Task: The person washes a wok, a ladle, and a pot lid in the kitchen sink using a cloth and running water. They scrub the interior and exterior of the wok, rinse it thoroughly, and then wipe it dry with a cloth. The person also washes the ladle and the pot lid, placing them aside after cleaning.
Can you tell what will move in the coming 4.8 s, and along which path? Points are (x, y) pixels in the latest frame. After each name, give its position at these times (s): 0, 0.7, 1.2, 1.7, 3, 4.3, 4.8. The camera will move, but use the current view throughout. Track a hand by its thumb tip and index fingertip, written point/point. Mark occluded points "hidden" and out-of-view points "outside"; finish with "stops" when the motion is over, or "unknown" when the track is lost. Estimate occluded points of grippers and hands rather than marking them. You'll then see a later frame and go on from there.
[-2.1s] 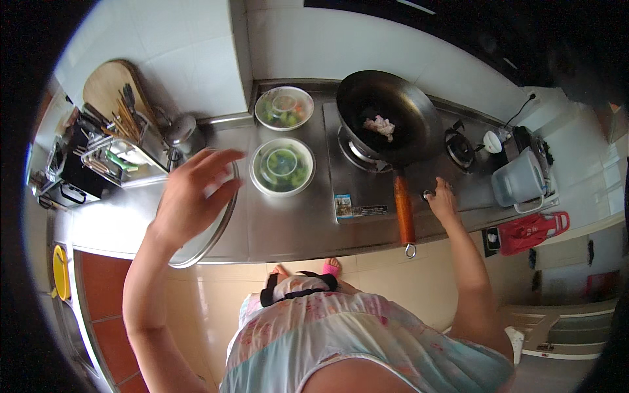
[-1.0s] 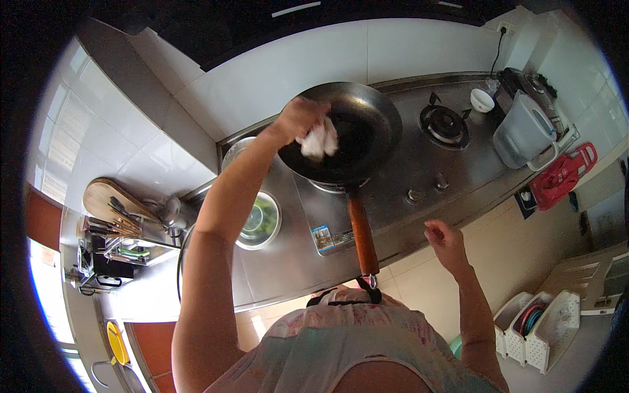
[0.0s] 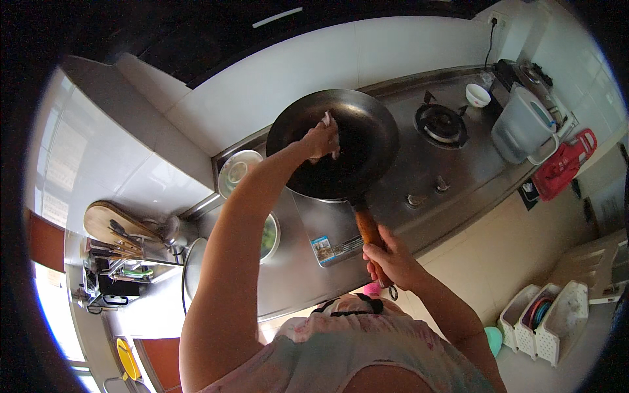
pale pink dishcloth: (331, 135) (323, 88) (301, 136) (395, 127) (337, 324) outside outside
black wok with wooden handle: (333, 145) (332, 147) (328, 148) (329, 147) (341, 177) (341, 177) hidden
left hand: (338, 147)/(334, 125) (327, 111)/(327, 95) (302, 146)/(310, 139) (385, 137)/(387, 127) (339, 301)/(341, 300) outside outside
right hand: (365, 248)/(363, 233) (375, 242)/(375, 230) (372, 245)/(371, 230) (374, 246)/(373, 235) (406, 296)/(401, 267) outside outside

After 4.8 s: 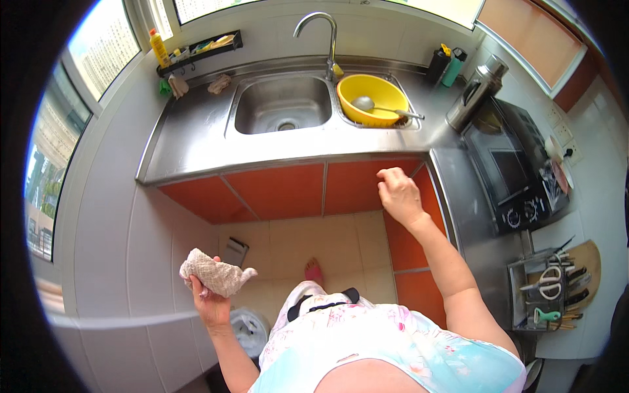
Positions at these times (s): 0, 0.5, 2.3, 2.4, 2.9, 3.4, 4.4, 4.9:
pale pink dishcloth: (214, 274) (261, 105) (315, 67) (314, 67) (312, 68) (295, 76) (284, 73) (294, 77)
long steel wok spatula (ladle): (387, 109) (380, 94) (315, 98) (314, 98) (311, 98) (307, 91) (304, 87) (291, 83)
chrome faucet lever: (336, 71) (336, 71) (327, 55) (327, 54) (331, 56) (325, 57) stops
left hand: (189, 278)/(200, 261) (253, 103)/(255, 100) (338, 60)/(333, 63) (337, 59)/(332, 63) (333, 62)/(327, 64) (298, 82)/(297, 79) (281, 70)/(288, 72) (286, 73)/(287, 72)
right hand: (385, 184)/(384, 177) (401, 97)/(409, 96) (319, 88)/(330, 94) (318, 88)/(329, 93) (315, 89)/(325, 93) (314, 83)/(324, 87) (315, 78)/(327, 85) (297, 85)/(306, 91)

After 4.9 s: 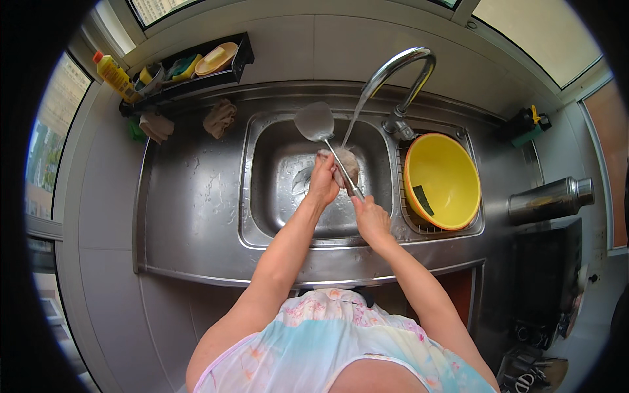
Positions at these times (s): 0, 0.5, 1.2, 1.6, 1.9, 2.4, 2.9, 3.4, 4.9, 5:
pale pink dishcloth: (345, 167) (336, 161) (320, 170) (313, 177) (291, 178) (287, 184) (274, 169) (279, 189) (326, 162) (349, 137)
long steel wok spatula (ladle): (335, 157) (337, 154) (351, 154) (380, 150) (379, 147) (324, 161) (329, 171) (319, 169) (367, 143) (378, 145)
left hand: (330, 154)/(333, 152) (335, 172)/(336, 170) (326, 190)/(330, 184) (313, 193)/(322, 186) (304, 184)/(296, 177) (289, 171)/(286, 156) (280, 161)/(278, 178) (282, 173)/(279, 170) (336, 142)/(335, 142) (348, 136)/(350, 134)
right hand: (354, 200)/(366, 206) (359, 131)/(361, 124) (379, 119)/(379, 119) (433, 120)/(432, 119) (416, 120)/(416, 119) (327, 119)/(329, 119) (356, 135)/(350, 132) (352, 124)/(339, 123) (424, 119)/(418, 116) (438, 122)/(430, 119)

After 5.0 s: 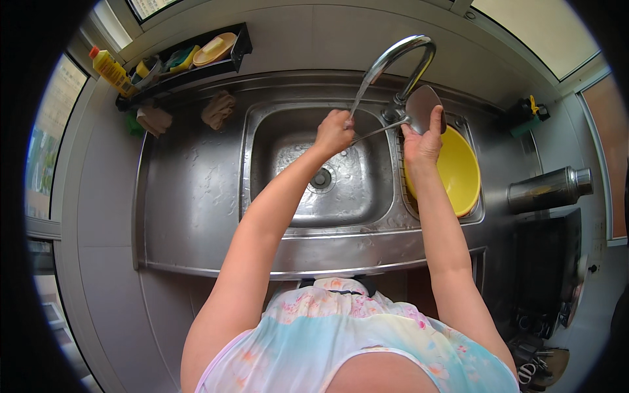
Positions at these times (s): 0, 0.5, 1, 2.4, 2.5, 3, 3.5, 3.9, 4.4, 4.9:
pale pink dishcloth: (349, 124) (324, 137) (299, 151) (288, 120) (285, 118) hidden hidden hidden hidden (305, 119)
long steel wok spatula (ladle): (378, 131) (374, 124) (306, 147) (288, 105) (283, 103) (361, 122) (323, 124) (366, 123) (333, 112) (296, 103)
left hand: (348, 123)/(349, 121) (349, 121)/(337, 121) (316, 151)/(314, 151) (285, 90)/(284, 101) (280, 89)/(280, 101) (363, 128)/(356, 129) (328, 127)/(322, 129) (361, 128)/(354, 125) (341, 103)/(334, 106) (308, 100)/(306, 107)
right hand: (439, 106)/(430, 105) (437, 105)/(425, 101) (330, 105)/(322, 105) (390, 152)/(389, 145) (389, 153)/(388, 147) (408, 136)/(406, 128) (362, 73)/(348, 83) (416, 93)/(398, 97) (425, 123)/(415, 121) (425, 117)/(422, 116)

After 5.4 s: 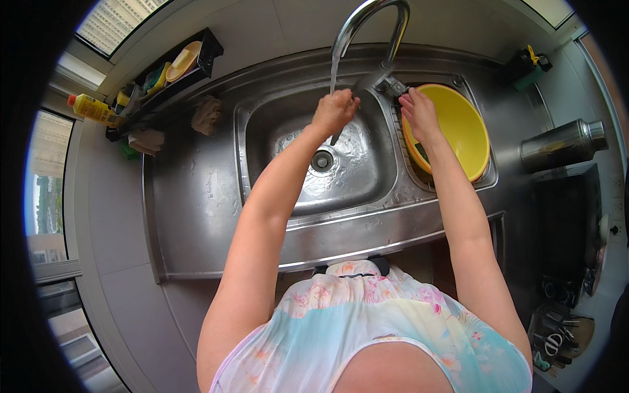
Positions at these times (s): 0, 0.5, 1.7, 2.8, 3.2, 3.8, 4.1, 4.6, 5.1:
pale pink dishcloth: hidden hidden (286, 153) (291, 182) (296, 182) (294, 177) (295, 177) (297, 173) (298, 170)
long steel wok spatula (ladle): (351, 100) (295, 116) (278, 132) (332, 161) (336, 162) (333, 146) (330, 154) (339, 157) (353, 163)
left hand: (355, 101)/(345, 103) (302, 115)/(295, 121) (278, 123)/(280, 132) (283, 152)/(289, 169) (292, 162)/(294, 170) (294, 168)/(304, 166) (290, 164)/(300, 177) (284, 161)/(299, 178) (310, 167)/(300, 169)
right hand: (411, 88)/(407, 88) (318, 86)/(315, 93) (337, 162)/(341, 156) (375, 187)/(393, 185) (377, 188)/(395, 187) (371, 179)/(391, 181) (370, 183)/(387, 182) (374, 187)/(393, 190) (389, 193)/(405, 204)

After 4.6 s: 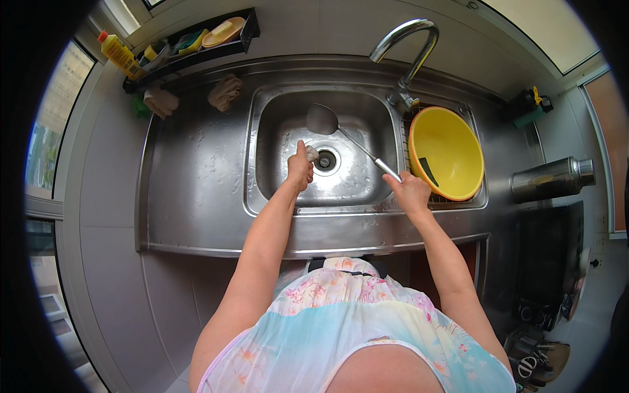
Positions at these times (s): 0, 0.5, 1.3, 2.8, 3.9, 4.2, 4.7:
pale pink dishcloth: (312, 154) (316, 149) (310, 139) outside outside outside outside
long steel wok spatula (ladle): (358, 144) (369, 152) (394, 161) outside hidden hidden outside
left hand: (302, 141)/(312, 160) (329, 148)/(318, 149) (297, 143)/(296, 130) outside outside outside outside
right hand: (386, 177)/(402, 184) (398, 185)/(410, 199) (429, 200)/(436, 212) outside unknown

